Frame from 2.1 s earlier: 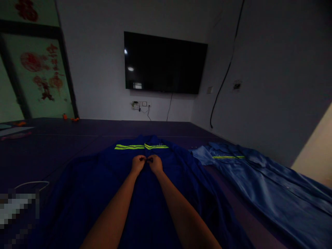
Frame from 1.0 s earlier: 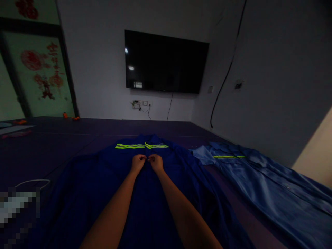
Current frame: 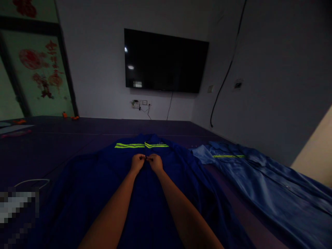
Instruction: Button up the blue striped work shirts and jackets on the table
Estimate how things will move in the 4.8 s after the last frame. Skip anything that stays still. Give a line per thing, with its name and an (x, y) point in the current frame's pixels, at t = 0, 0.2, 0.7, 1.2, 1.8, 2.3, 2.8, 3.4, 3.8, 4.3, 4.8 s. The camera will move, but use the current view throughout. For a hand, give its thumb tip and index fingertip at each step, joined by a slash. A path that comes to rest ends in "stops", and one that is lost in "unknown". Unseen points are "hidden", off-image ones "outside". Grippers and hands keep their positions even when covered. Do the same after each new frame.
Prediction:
left hand: (145, 157)/(147, 157) (145, 157)/(147, 158) (145, 157)/(147, 157) (145, 158)/(148, 157) (145, 160)/(147, 157) (145, 160)/(147, 158) (144, 160)/(147, 156) (144, 160)/(147, 156) (144, 158)/(145, 155) (143, 154)/(143, 158) (148, 171)/(146, 174)
right hand: (148, 160)/(145, 159) (148, 160)/(145, 161) (147, 161)/(145, 161) (147, 162)/(146, 160) (149, 162)/(147, 160) (151, 162)/(147, 159) (148, 162)/(146, 158) (150, 162)/(147, 158) (151, 158)/(149, 155) (156, 155)/(152, 153) (155, 172)/(152, 168)

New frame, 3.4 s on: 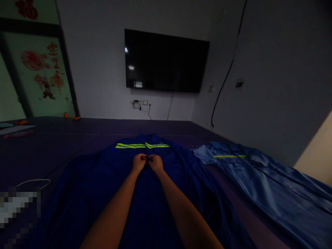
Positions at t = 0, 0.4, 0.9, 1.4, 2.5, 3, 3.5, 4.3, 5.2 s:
left hand: (145, 160)/(147, 157) (144, 158)/(146, 155) (144, 154)/(143, 159) (149, 172)/(147, 174) (147, 176)/(148, 178) (147, 176)/(148, 179) (146, 176)/(147, 180) (147, 177)/(147, 179) (145, 178)/(148, 177)
right hand: (150, 162)/(147, 158) (152, 159)/(149, 155) (156, 155)/(152, 153) (156, 173)/(152, 168) (152, 177)/(151, 177) stops

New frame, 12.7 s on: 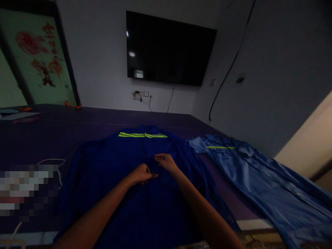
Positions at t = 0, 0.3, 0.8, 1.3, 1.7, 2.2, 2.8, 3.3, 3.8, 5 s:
left hand: (159, 175)/(149, 180) (153, 181)/(148, 181) (151, 180)/(147, 181) (151, 182)/(146, 182) (153, 181)/(147, 182) (150, 184)/(150, 181) (151, 186)/(152, 183) stops
right hand: (156, 159)/(154, 156) (153, 179)/(155, 177) (150, 183)/(154, 182) (151, 182)/(154, 183) (151, 180)/(156, 182) (151, 180)/(156, 182) (152, 181)/(155, 183) stops

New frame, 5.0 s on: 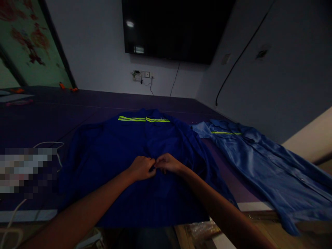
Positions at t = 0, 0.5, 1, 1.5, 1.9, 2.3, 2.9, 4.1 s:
left hand: (154, 169)/(152, 168) (154, 168)/(151, 168) (157, 168)/(149, 170) (156, 165)/(145, 166) (159, 180)/(148, 180) (157, 171)/(144, 175) (154, 173)/(148, 179) (151, 184)/(150, 181)
right hand: (153, 167)/(157, 169) (155, 168)/(157, 168) (157, 165)/(157, 165) (164, 160)/(167, 160) (161, 153)/(162, 153) (157, 159)/(164, 162) (152, 182)/(155, 181) (153, 179)/(159, 182)

